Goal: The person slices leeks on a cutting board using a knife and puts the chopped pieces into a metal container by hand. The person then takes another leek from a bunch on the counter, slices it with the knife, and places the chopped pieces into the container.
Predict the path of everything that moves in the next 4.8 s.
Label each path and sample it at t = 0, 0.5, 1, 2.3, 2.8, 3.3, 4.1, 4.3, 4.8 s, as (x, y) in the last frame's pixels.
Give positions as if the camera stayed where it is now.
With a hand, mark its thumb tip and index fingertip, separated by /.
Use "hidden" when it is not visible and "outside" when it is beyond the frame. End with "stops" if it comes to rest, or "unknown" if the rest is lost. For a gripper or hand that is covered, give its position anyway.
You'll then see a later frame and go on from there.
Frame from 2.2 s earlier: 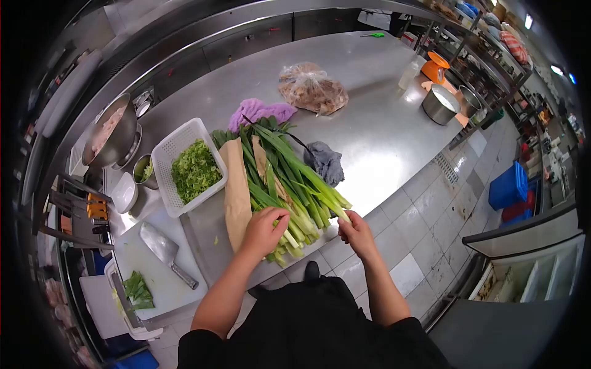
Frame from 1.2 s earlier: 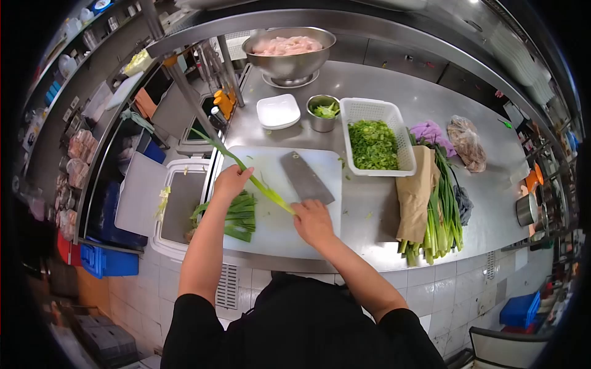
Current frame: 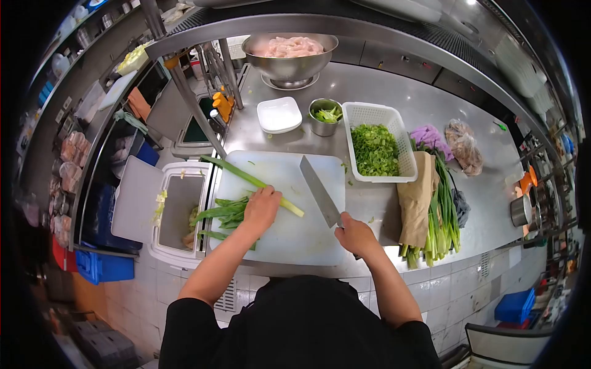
steel cleaver knife: (322, 196) (310, 196) (305, 192) (301, 186) stops
slender green leek: (259, 184) (276, 183) (275, 183) (263, 182) (271, 181) (272, 181) (256, 182) stops
left hand: (275, 200)/(279, 195) (294, 199)/(297, 196) (295, 200)/(299, 196) (284, 199)/(286, 195) (289, 196)/(294, 192) (290, 202)/(292, 197) (221, 185)/(225, 182) (261, 186)/(266, 182) (274, 195)/(278, 190)
right hand: (339, 227)/(344, 221) (329, 222)/(335, 216) (322, 219)/(328, 214) (313, 214)/(320, 208) (317, 219)/(322, 213) (313, 211)/(318, 205) stops

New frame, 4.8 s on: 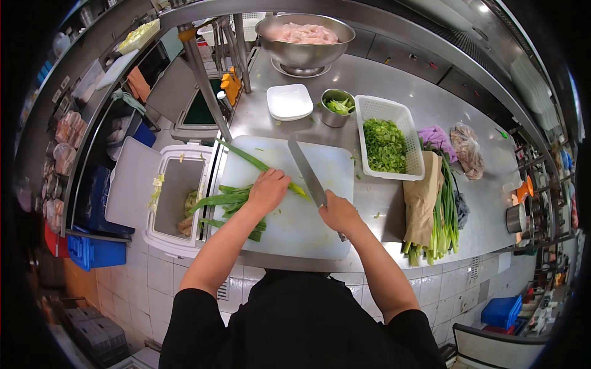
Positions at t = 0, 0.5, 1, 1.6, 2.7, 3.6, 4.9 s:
steel cleaver knife: (309, 179) (313, 182) (310, 177) (309, 173) (303, 176) (299, 174) (298, 171)
slender green leek: (268, 170) (281, 170) (279, 170) (277, 169) (276, 168) (284, 175) (281, 172)
left hand: (283, 184)/(287, 180) (301, 191)/(303, 187) (303, 192)/(305, 190) (296, 189)/(298, 184) (296, 185)/(297, 181) (284, 177)/(285, 176) (291, 185)/(293, 182)
right hand: (323, 206)/(328, 199) (328, 210)/(332, 204) (325, 203)/(331, 197) (324, 197)/(327, 193) (318, 202)/(322, 196) (313, 198)/(317, 191) (309, 195)/(313, 191)

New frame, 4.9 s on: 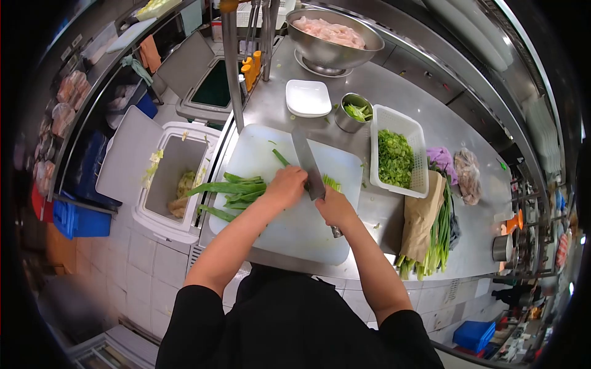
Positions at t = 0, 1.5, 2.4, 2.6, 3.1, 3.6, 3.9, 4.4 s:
steel cleaver knife: (310, 171) (310, 163) (360, 196) (363, 224) (341, 210) (357, 192) (317, 202) (306, 196)
slender green leek: (292, 169) (303, 184) (330, 192) (338, 197) (340, 167) (365, 109) hidden hidden
left hand: (300, 184)/(303, 181) (293, 174)/(293, 174) (316, 170)/(309, 158) (343, 186)/(334, 169) (341, 166)/(338, 152) (374, 87)/(370, 86) (400, 95)/(399, 97) (439, 243)/(438, 240)
right hand: (319, 197)/(322, 193) (320, 190)/(322, 187) (365, 225)/(365, 219) (363, 253)/(363, 253) (340, 235)/(338, 232) (362, 223)/(360, 222) (321, 235)/(330, 221) (417, 270)/(419, 265)

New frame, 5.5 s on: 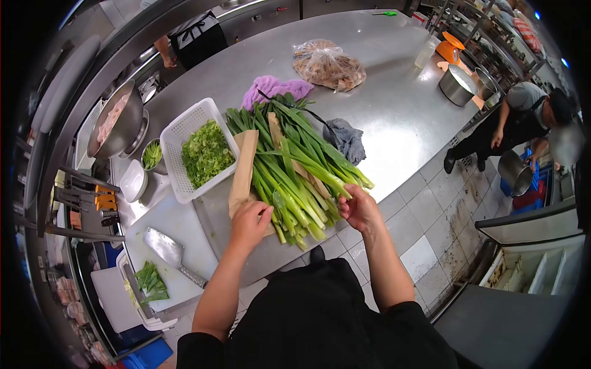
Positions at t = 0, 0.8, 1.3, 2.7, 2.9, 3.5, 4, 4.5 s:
steel cleaver knife: (170, 252) (170, 252) (170, 252) (163, 243) (165, 246) (165, 246) (161, 248) (153, 248)
leafy green leek: hidden (335, 168) (277, 236) (140, 256) (141, 255) (144, 249) stops
left hand: (270, 207)/(266, 208) (281, 208)/(283, 210) (232, 202)/(249, 190) (155, 263)/(156, 259) (159, 263)/(158, 259) (164, 259)/(164, 254) (164, 259)/(163, 255) (157, 256)/(155, 253)
right hand: (345, 184)/(344, 186) (359, 195)/(360, 191) (353, 281)/(348, 276) (178, 272)/(180, 264) (179, 271)/(182, 265) (177, 270)/(181, 262) (168, 271)/(174, 263) (159, 270)/(164, 263)

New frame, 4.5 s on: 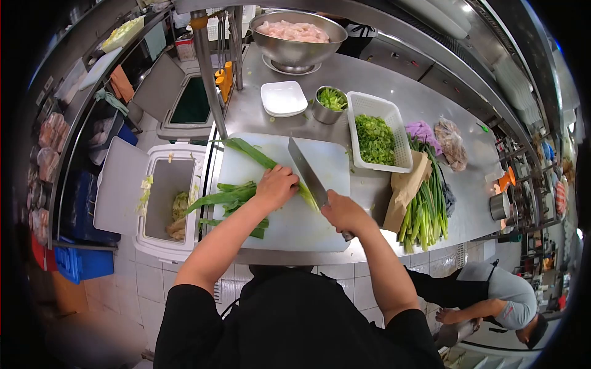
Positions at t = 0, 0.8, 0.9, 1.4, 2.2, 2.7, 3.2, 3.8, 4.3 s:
steel cleaver knife: (311, 178) (302, 175) (300, 172) (306, 172) (306, 174) (307, 171) (305, 172) (308, 170) (303, 183)
left hand: (295, 187)/(294, 183) (292, 186)/(293, 182) (293, 187)/(294, 182) (288, 193)/(285, 187) (291, 177)/(294, 173) (294, 183)/(297, 180) (290, 177)/(293, 176) (278, 184)/(281, 183) (285, 194)/(287, 190)
right hand: (326, 206)/(331, 203) (315, 204)/(321, 201) (309, 203)/(315, 197) (317, 200)/(320, 190) (320, 202)/(322, 196) (318, 198)/(321, 194) (317, 201)/(320, 197) (320, 199)/(323, 194) (322, 209)/(325, 207)

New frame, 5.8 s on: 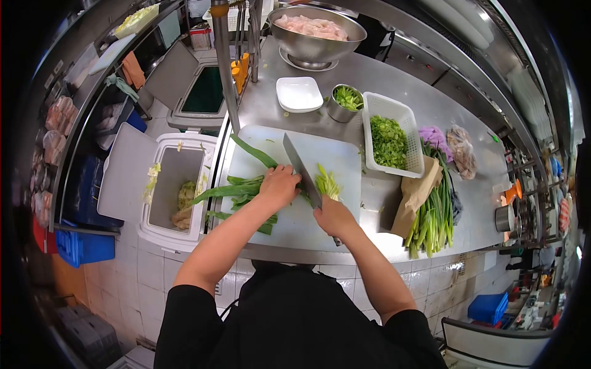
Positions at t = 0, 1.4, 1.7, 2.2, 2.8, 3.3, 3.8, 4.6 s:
steel cleaver knife: (305, 175) (304, 169) (301, 167) (301, 162) (298, 167) stops
leafy green leek: (271, 164) (273, 164) (273, 164) (278, 169) (276, 166) (282, 171) (291, 180) (296, 185)
left hand: (297, 189)/(296, 179) (290, 184)/(294, 176) (288, 182)/(292, 176) (287, 182)/(285, 173) (286, 178)/(288, 172) (287, 180)/(289, 174) (285, 179)/(283, 170) (287, 182)/(288, 181)
right hand: (320, 208)/(325, 204) (319, 195)/(321, 189) (316, 193)/(318, 186) (316, 186)/(316, 184) (309, 194)/(311, 190) stops

